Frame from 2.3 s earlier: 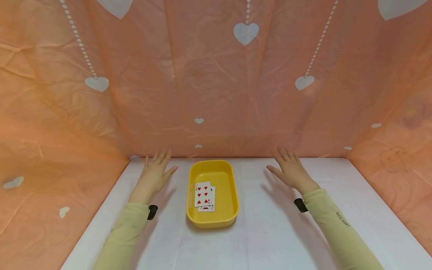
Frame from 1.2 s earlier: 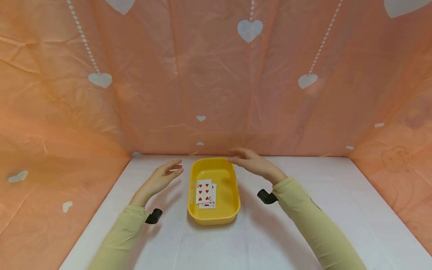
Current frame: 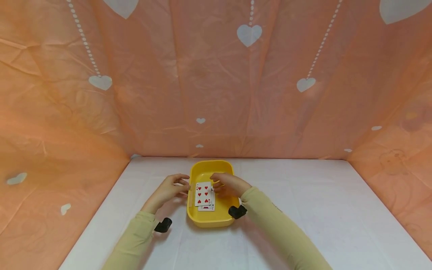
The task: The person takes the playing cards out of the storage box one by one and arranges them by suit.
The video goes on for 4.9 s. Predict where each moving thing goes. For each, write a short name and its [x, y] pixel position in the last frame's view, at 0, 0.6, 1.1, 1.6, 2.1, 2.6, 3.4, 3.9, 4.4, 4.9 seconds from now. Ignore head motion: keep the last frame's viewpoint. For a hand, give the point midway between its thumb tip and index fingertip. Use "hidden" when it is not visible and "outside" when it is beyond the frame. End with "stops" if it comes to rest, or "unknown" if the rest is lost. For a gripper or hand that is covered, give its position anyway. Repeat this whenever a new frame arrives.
six of hearts playing card: [203, 194] [202, 194] [202, 194] [201, 194] [204, 193] [204, 191] [221, 167] [242, 164] [245, 172] [247, 174]
right hand: [209, 180] [208, 180] [207, 181] [202, 188] [206, 188] [207, 186] [224, 162] [244, 162] [249, 168] [251, 169]

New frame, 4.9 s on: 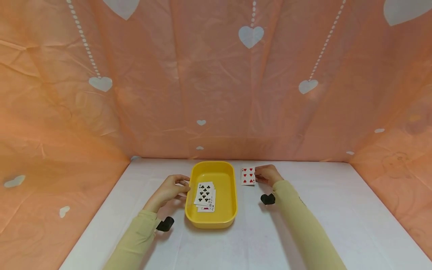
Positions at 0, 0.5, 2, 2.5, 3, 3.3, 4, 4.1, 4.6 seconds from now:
right hand: [252, 172] [254, 171] [211, 172] [210, 178] [208, 181] [206, 182] [204, 189] [205, 189] [207, 186]

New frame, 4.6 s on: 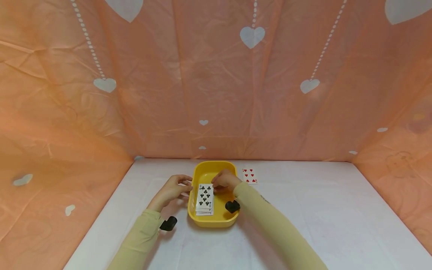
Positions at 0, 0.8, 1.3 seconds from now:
eight of clubs playing card: [205, 196] [223, 171] hidden
right hand: [209, 185] [228, 161] unknown

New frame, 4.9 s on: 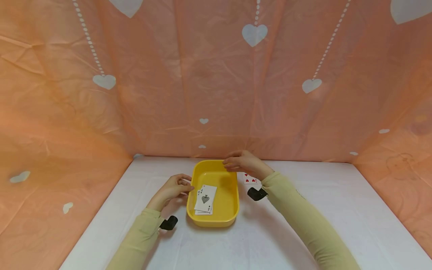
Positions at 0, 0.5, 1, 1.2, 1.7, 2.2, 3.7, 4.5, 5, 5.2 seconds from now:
ace of spades playing card: [205, 199] [205, 199] [204, 199] [204, 202] [204, 207] [203, 205] [213, 182] [255, 177] [278, 175] [281, 175]
right hand: [222, 160] [209, 180] [210, 183] [207, 186] [203, 193] [204, 194] [216, 172] unknown

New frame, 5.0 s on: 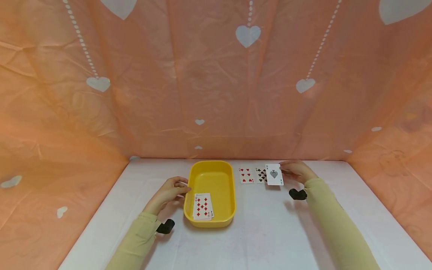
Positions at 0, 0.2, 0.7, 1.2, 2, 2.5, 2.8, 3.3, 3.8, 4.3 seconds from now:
right hand: [276, 166] [280, 167] [283, 168] [285, 169] [276, 160] [240, 155] [220, 157] [200, 174] [200, 186] [200, 195]

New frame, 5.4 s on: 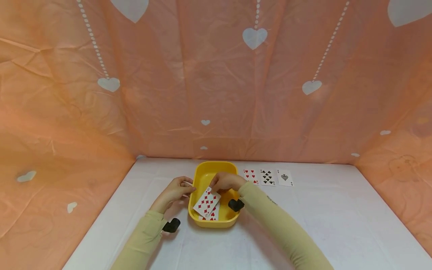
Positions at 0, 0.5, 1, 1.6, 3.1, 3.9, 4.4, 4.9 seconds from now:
eight of diamonds playing card: [207, 202] [218, 186] [255, 175] [289, 169] [303, 179] stops
right hand: [208, 192] [221, 177] [262, 171] [296, 176] [311, 184] [313, 183] [297, 173] [252, 162]

